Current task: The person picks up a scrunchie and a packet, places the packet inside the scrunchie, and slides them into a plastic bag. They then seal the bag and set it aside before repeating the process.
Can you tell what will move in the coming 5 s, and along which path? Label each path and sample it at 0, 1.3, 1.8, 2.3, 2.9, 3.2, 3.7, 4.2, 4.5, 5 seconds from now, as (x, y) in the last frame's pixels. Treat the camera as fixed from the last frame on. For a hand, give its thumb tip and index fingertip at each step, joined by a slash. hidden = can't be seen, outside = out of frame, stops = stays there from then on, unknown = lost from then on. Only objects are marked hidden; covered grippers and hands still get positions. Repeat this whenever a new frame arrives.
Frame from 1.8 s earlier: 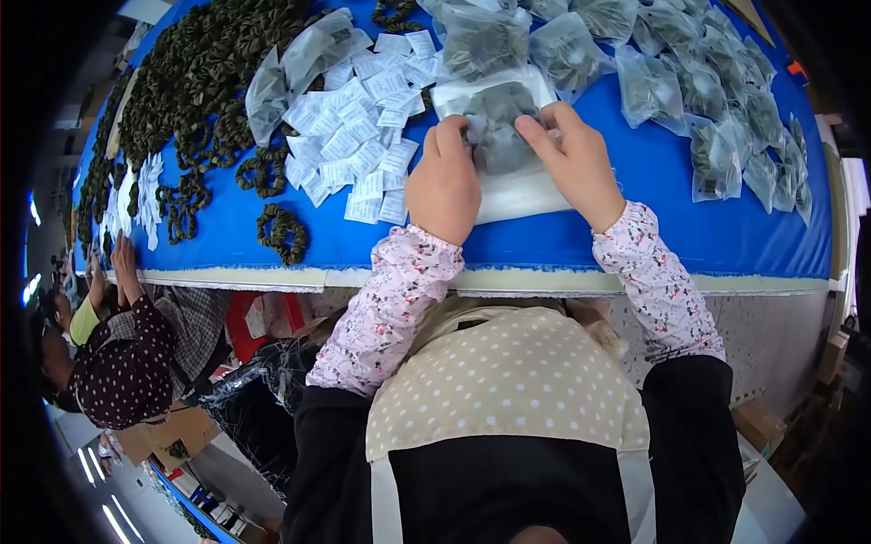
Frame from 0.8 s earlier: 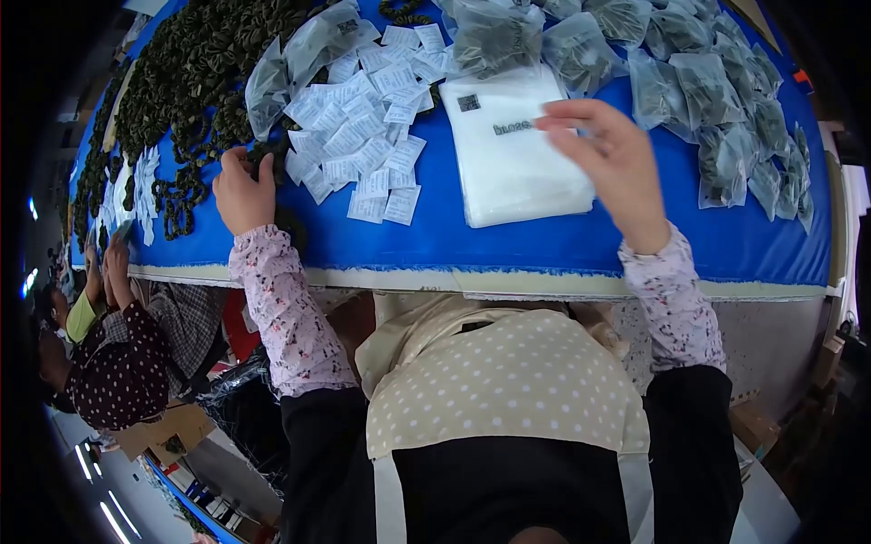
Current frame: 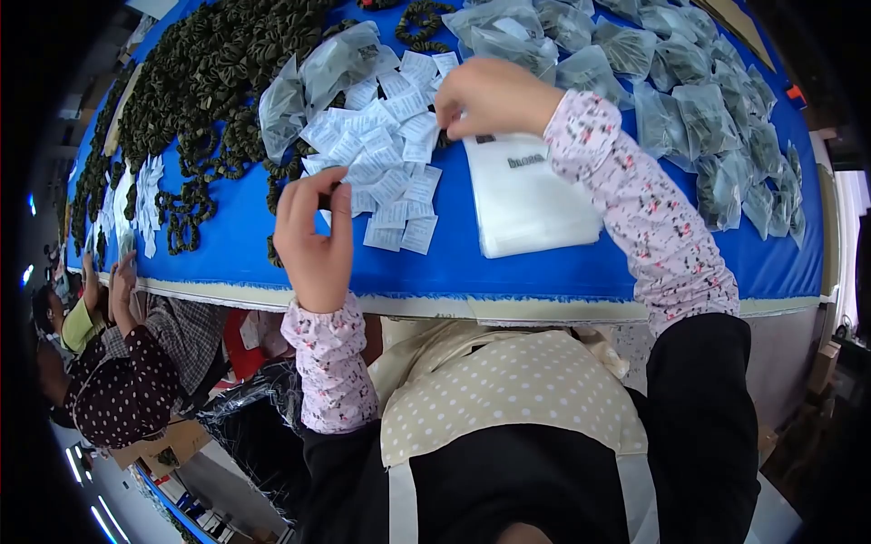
thin green scrunchie: (324, 201) (357, 176) (419, 180) (508, 179) (336, 197) (373, 164) (382, 161) (543, 235) (533, 254) (530, 265)
large green satin scrunchie: hidden outside (660, 142) (675, 182) (635, 224) (537, 266) (542, 254) (549, 252) (555, 256) (554, 277)
large green satin scrunchie: hidden hidden (633, 184) (626, 223) stops
large green satin scrunchie: hidden hidden (630, 156) (638, 173) stops
small white packet: hidden hidden hidden hidden hidden hidden (390, 207) (564, 257) (547, 259) (535, 281)
left hand: (346, 191)/(344, 174) (381, 206)/(381, 184) (440, 219)/(452, 198) (512, 220)/(525, 198) (367, 218)/(370, 199) (394, 205)/(405, 185) (401, 202)/(408, 184) (550, 295)/(565, 289) (555, 310)/(575, 308) (548, 332)/(555, 316)
right hand: (453, 119)/(451, 119) outside (648, 208)/(646, 154) (679, 208)/(686, 173) (676, 220)/(663, 197) (571, 245)/(549, 235) (568, 233)/(544, 235) (576, 248)/(545, 247) (560, 266)/(526, 239) (556, 290)/(526, 249)

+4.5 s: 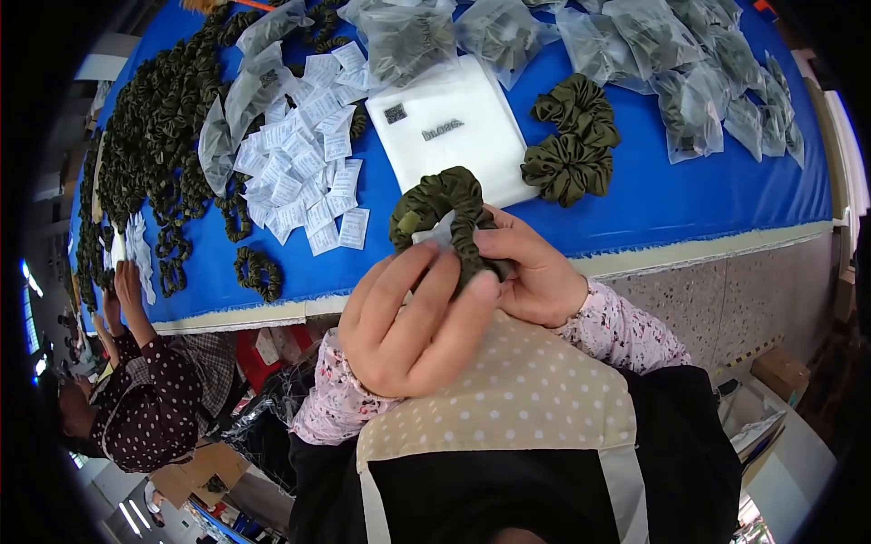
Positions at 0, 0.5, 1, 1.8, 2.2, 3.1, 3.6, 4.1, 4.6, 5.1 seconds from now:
thin green scrunchie: (438, 228) (442, 241) (464, 240) (531, 236) (464, 225) hidden hidden hidden hidden hidden
large green satin scrunchie: (452, 227) (460, 250) (477, 251) (538, 242) (475, 233) (451, 154) (432, 152) (409, 151) (393, 125) (391, 139)
small white packet: (437, 234) (443, 258) (467, 253) (537, 242) (468, 231) hidden hidden hidden hidden hidden
frosted plastic bag: (448, 132) (448, 132) (448, 132) (448, 139) (440, 138) (421, 143) (423, 148) (419, 162) (415, 142) (399, 155)
left hand: (464, 289)/(478, 284) (461, 314)/(445, 298) (479, 274)/(470, 203) (449, 214)/(451, 183) (423, 211)/(434, 167) (450, 233)/(467, 185) (454, 240)/(472, 207) (425, 227)/(422, 204) (431, 168)/(427, 150) (386, 230)/(358, 209)
right hand: (472, 236)/(435, 214) (483, 261)/(444, 223) (486, 255)/(464, 211) (550, 222)/(535, 196) (482, 207)/(473, 209) (469, 157)/(466, 163) (475, 213)/(485, 199) (489, 190)/(499, 173) (499, 199)/(502, 192) (421, 232)/(418, 223)

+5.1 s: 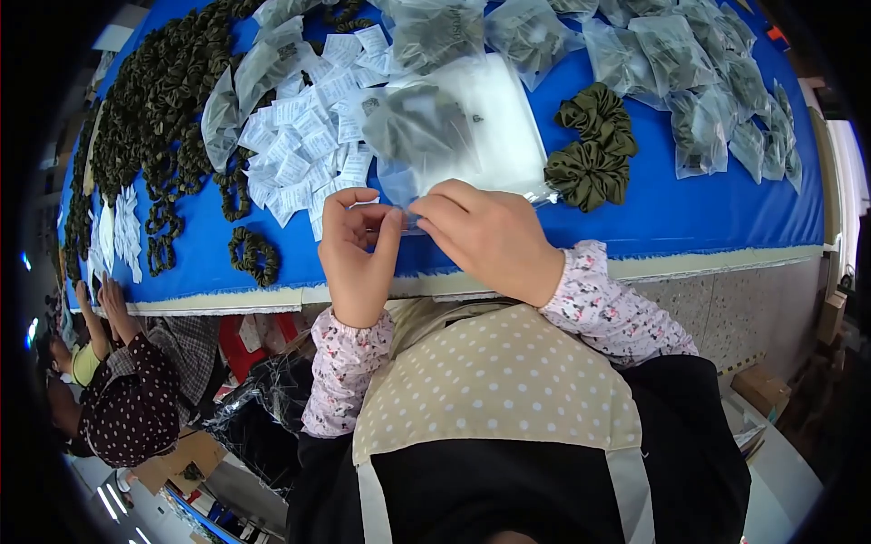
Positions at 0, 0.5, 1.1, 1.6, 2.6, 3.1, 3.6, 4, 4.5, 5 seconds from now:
large green satin scrunchie: (415, 125) (413, 130) (430, 142) (456, 130) (443, 128) (443, 126) (435, 128) (436, 132) (436, 128) (427, 125)
frosted plastic bag: (419, 143) (415, 140) (430, 150) (457, 141) (441, 141) (443, 140) (439, 151) (441, 150) (433, 146) (425, 128)
left hand: (398, 218)/(370, 194) (375, 224)/(357, 194) (420, 206)/(388, 174) (448, 190)/(407, 150) (424, 204)/(374, 144) (417, 205)/(368, 142) (381, 214)/(349, 158) (400, 217)/(418, 202) (407, 219)/(410, 218) (391, 187)/(386, 191)
right hand: (435, 224)/(435, 214) (410, 224)/(411, 217) (433, 232)/(434, 233) (469, 229)/(475, 218) (439, 233)/(450, 217) (441, 242)/(447, 235) (769, 162)/(761, 157) (555, 185)/(541, 170) (508, 187)/(479, 182) (494, 152)/(497, 157)

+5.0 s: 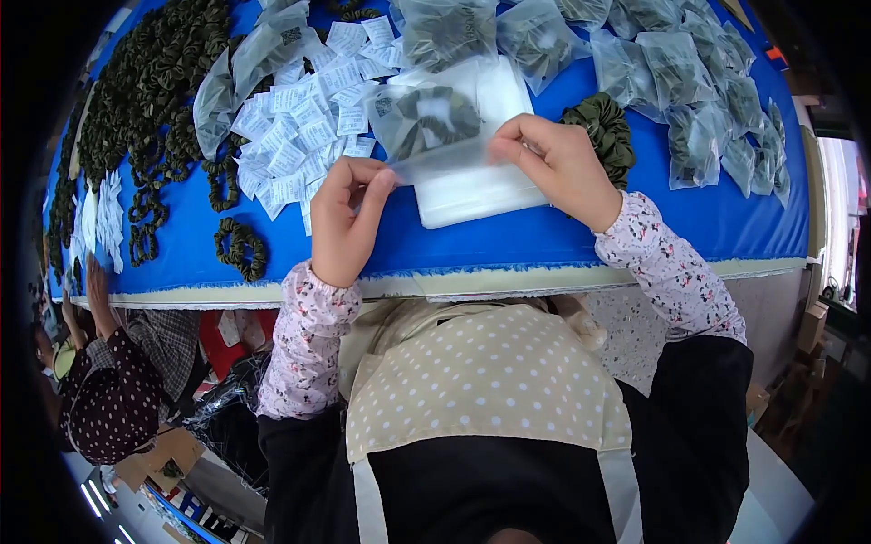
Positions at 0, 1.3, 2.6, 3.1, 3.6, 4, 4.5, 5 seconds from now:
large green satin scrunchie: (431, 122) (477, 177) hidden hidden hidden hidden hidden hidden
large green satin scrunchie: (607, 162) (607, 162) (607, 162) (607, 162) (607, 162) (607, 162) (592, 202) (519, 219)
frosted plastic bag: (431, 125) (479, 183) (726, 86) stops
thin green scrunchie: (241, 249) (241, 249) (241, 249) (251, 246) (324, 239) (360, 228) (361, 238) (457, 246)
small white packet: hidden (356, 209) (356, 209) (356, 209) (351, 221) (357, 226) (360, 234) (482, 234)
left hand: (391, 184)/(385, 188) (467, 219)/(446, 172) (215, 223)/(201, 208) (227, 237)/(221, 224) (303, 235)/(295, 218) (353, 230)/(338, 210) (359, 239)/(341, 216) (475, 255)/(457, 225)
right hand: (498, 155)/(501, 159) (523, 221)/(518, 238) (615, 138)/(616, 113) (448, 187)/(445, 162) (370, 202)/(376, 191) (515, 171)/(522, 150) (595, 200)/(602, 175) (508, 222)/(533, 215)

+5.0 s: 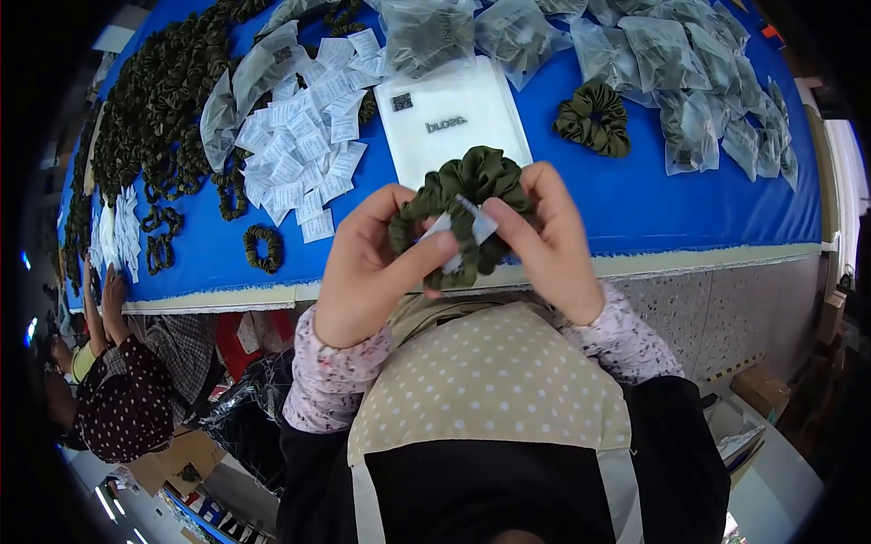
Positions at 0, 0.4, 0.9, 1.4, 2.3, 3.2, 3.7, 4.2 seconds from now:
large green satin scrunchie: (479, 204) (485, 202) (499, 222) (538, 239) (482, 225) (479, 192) (458, 123) (444, 115)
thin green scrunchie: (433, 238) (453, 223) (476, 235) (536, 247) (477, 221) hidden hidden hidden
small white packet: (457, 226) (457, 215) (484, 246) (540, 247) (477, 217) (479, 168) (462, 121) (447, 115)
left hand: (447, 244)/(431, 218) (460, 220)/(445, 186) (473, 222)/(473, 167) (437, 206)/(444, 182) (436, 221)/(461, 170) (448, 202)/(455, 157) (445, 207)/(456, 160) (433, 216)/(432, 181)
right hand: (486, 213)/(512, 206) (486, 222)/(509, 198) (484, 228)/(492, 191) (546, 223)/(541, 200) (478, 191)/(466, 195) (473, 179)/(474, 210) (487, 155)/(470, 172) (467, 203)/(454, 192)

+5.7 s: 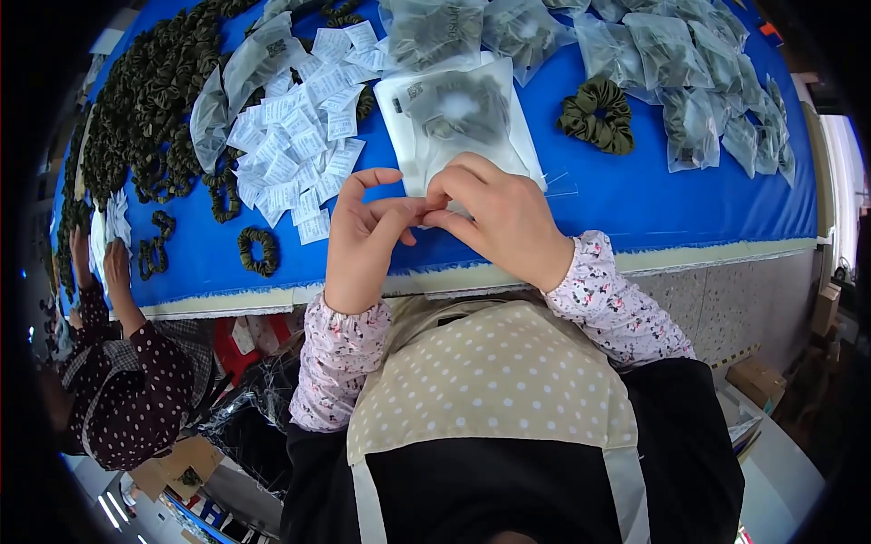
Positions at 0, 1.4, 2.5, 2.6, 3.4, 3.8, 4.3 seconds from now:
large green satin scrunchie: (459, 109) (450, 112) (466, 125) (472, 126) (463, 120) (447, 121) (439, 119)
small white packet: (457, 105) (448, 108) (459, 129) (468, 126) (462, 120) (445, 121) (436, 119)
frosted plastic bag: (456, 129) (453, 140) (469, 148) (477, 152) (469, 145) (459, 146) (451, 142)
left hand: (410, 207)/(394, 178) (394, 199)/(396, 173) (413, 203)/(412, 200) (414, 204)/(413, 200) (429, 212)/(425, 219) (423, 217)/(415, 225) (411, 212)/(405, 220)
right hand: (439, 215)/(440, 201) (680, 128)/(686, 104) (525, 196)/(524, 196) (526, 204)/(525, 206) (532, 119)/(536, 122) (504, 104)/(518, 119) (536, 144)/(523, 128)

